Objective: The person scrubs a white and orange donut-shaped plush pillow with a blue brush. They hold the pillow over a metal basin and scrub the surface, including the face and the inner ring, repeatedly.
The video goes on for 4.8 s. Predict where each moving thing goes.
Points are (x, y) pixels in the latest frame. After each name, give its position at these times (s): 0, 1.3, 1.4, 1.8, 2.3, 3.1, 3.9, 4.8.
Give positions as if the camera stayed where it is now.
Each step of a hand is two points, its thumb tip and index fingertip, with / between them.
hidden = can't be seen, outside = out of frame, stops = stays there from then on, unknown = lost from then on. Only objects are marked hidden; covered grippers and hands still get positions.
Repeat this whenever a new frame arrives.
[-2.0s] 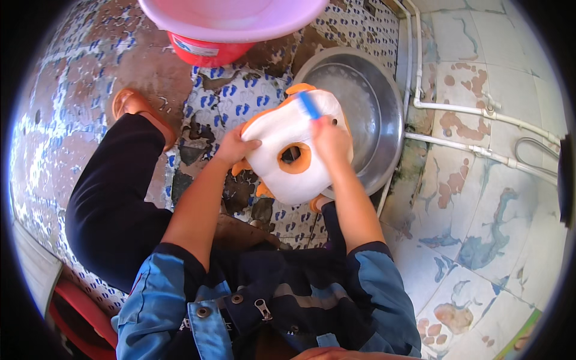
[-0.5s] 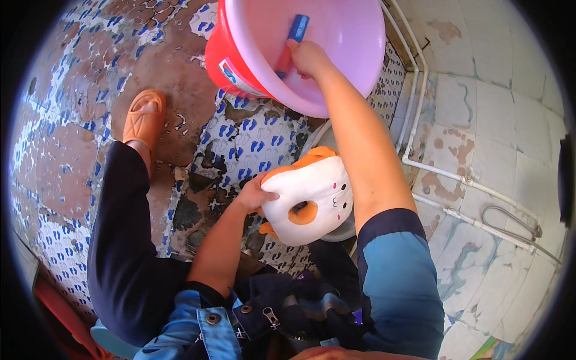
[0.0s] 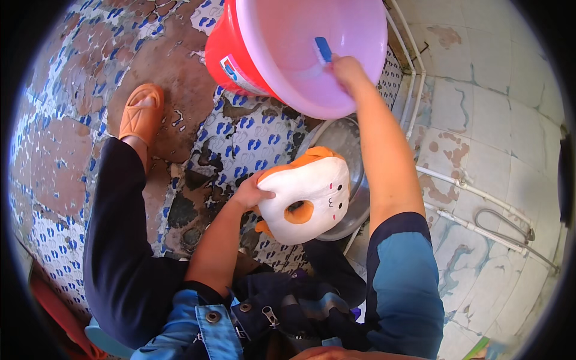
white and orange plush pillow: (303, 198) (304, 196) (303, 197) (303, 194) (300, 191) (301, 190) (302, 188) (305, 186)
blue scrub brush: (327, 55) (361, 124) (349, 159) (309, 185) (344, 164) (341, 164) (315, 181) (301, 200)
left hand: (273, 195)/(272, 173) (277, 192)/(266, 170) (278, 193)/(264, 171) (271, 192)/(268, 172) (268, 184)/(267, 170) (270, 184)/(271, 174) (272, 177)/(274, 169) (283, 200)/(282, 190)
right hand: (332, 61)/(331, 62) (367, 120)/(355, 134) (354, 165)/(347, 169) (307, 192)/(315, 195) (335, 167)/(334, 175) (337, 167)/(336, 174) (309, 187)/(313, 193) (298, 194)/(293, 202)

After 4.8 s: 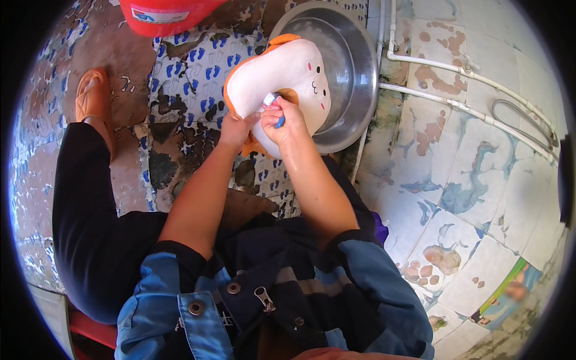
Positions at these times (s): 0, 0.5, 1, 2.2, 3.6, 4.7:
blue scrub brush: (275, 109) (309, 60) (282, 89) (273, 111) (287, 86) (272, 124)
left hand: (257, 116)/(255, 107) (250, 107)/(245, 98) (252, 111)/(246, 99) (253, 107)/(248, 96) (248, 107)/(245, 98) (247, 112)/(243, 100)
right hand: (271, 103)/(267, 114) (324, 65)/(323, 60) (295, 93)/(297, 88) (268, 102)/(269, 116) (300, 86)/(304, 86) (267, 126)/(269, 137)

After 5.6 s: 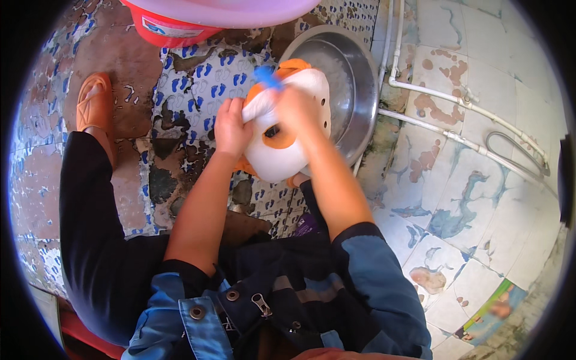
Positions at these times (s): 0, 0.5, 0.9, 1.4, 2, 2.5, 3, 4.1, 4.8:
white and orange plush pillow: (283, 121) (284, 124) (280, 122) (281, 121) (279, 121) (283, 118) (280, 113) (317, 100) (327, 107)
blue scrub brush: (272, 83) (261, 112) (265, 109) (264, 97) (252, 138) (239, 156) (267, 85) (348, 143) (374, 109)
left hand: (249, 118)/(244, 103) (241, 132)/(245, 119) (247, 123)/(227, 107) (248, 139)/(247, 136) (219, 125)/(222, 120) (220, 118)/(225, 114) (205, 113)/(216, 108) (336, 163)/(357, 96) (311, 126)/(302, 82)
right hand: (275, 91)/(283, 101) (266, 119)/(282, 119) (267, 120)/(282, 121) (261, 106)/(276, 113) (249, 149)/(257, 141) (246, 167)/(247, 142) (265, 100)/(272, 74) (373, 118)/(359, 93) (357, 111)/(360, 101)

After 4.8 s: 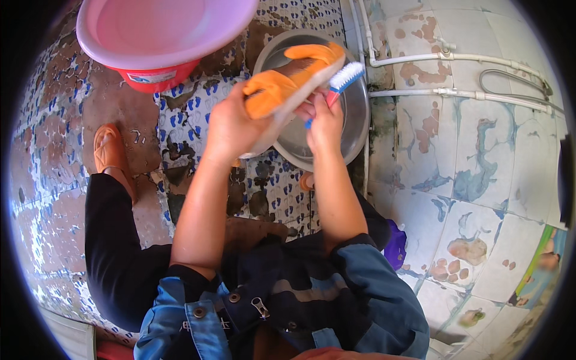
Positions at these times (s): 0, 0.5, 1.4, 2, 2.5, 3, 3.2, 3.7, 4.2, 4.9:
white and orange plush pillow: (284, 97) (274, 99) (266, 104) (249, 107) (264, 93) (285, 94) (287, 96) (263, 84) (275, 83) (278, 87)
blue scrub brush: (337, 87) (315, 68) (297, 66) (206, 22) (260, 10) (288, 98) (279, 86) (235, 76) (243, 105) (253, 114)
left hand: (275, 117)/(257, 85) (254, 114)/(245, 88) (256, 118)/(252, 92) (274, 101)/(261, 82) (251, 89)/(257, 62) (252, 54)/(266, 47) (244, 59)/(268, 58) (196, 59)/(225, 56) (209, 61)/(239, 51) (204, 66)/(231, 55)
right hand: (321, 94)/(324, 85) (315, 89)/(320, 69) (300, 84)/(305, 63) (211, 27)/(219, 27) (274, 25)/(272, 17) (294, 121)/(299, 98) (286, 108)/(286, 82) (256, 106)/(248, 80) (249, 122)/(248, 92) (266, 134)/(266, 106)

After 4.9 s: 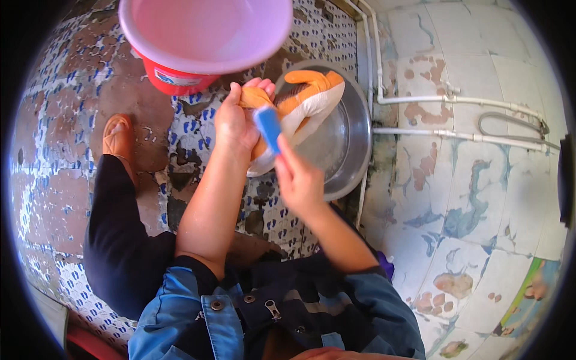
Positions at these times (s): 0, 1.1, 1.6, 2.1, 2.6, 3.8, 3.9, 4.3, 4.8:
white and orange plush pillow: (295, 112) (288, 109) (288, 111) (285, 110) (289, 110) (290, 112) (291, 109) (289, 115) (288, 128)
blue scrub brush: (271, 134) (301, 98) (285, 110) (319, 89) (305, 92) (313, 92) (313, 86) (340, 78) (320, 94)
left hand: (230, 81)/(256, 75) (271, 127)/(267, 111) (270, 124)/(260, 110) (273, 123)/(261, 110) (271, 124)/(258, 112) (269, 121)/(251, 110) (269, 123)/(252, 110) (285, 131)/(263, 116) (306, 83)/(298, 80)
right hand: (281, 154)/(284, 129) (313, 121)/(313, 101) (308, 122)/(310, 101) (313, 115)/(316, 96) (311, 118)/(311, 99) (311, 111)/(315, 91) (309, 111)/(314, 91) (337, 96)/(348, 79) (322, 114)/(325, 96)

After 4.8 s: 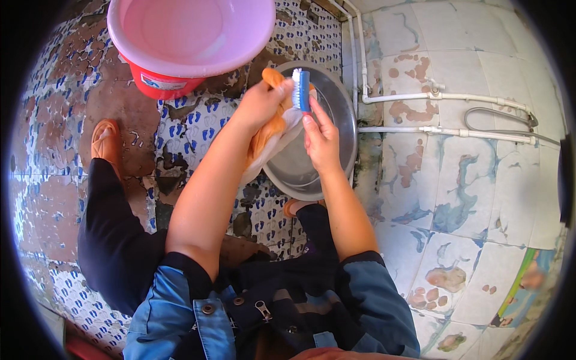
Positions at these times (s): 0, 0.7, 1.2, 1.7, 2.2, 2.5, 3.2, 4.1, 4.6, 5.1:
white and orange plush pillow: (272, 130) (274, 125) (270, 134) (268, 128) (274, 126) (274, 123) (257, 129) stops
blue scrub brush: (303, 96) (280, 109) (277, 86) (282, 76) (288, 126) (280, 117) (294, 96) (296, 101) (279, 117) (321, 95)
left hand: (289, 86)/(282, 83) (249, 66)/(278, 68) (247, 68)/(281, 66) (243, 68)/(274, 63) (243, 69)/(276, 65) (236, 72)/(268, 64) (270, 74)/(282, 81) (276, 136)/(279, 127) (276, 135)/(275, 127) (290, 130)/(295, 123)
right hand: (305, 115)/(309, 99) (286, 125)/(290, 98) (286, 111)/(291, 86) (290, 102)/(297, 77) (290, 137)/(295, 111) (285, 133)/(293, 107) (296, 112)/(302, 95) (304, 116)/(307, 99) (297, 131)/(300, 112) (321, 112)/(328, 97)

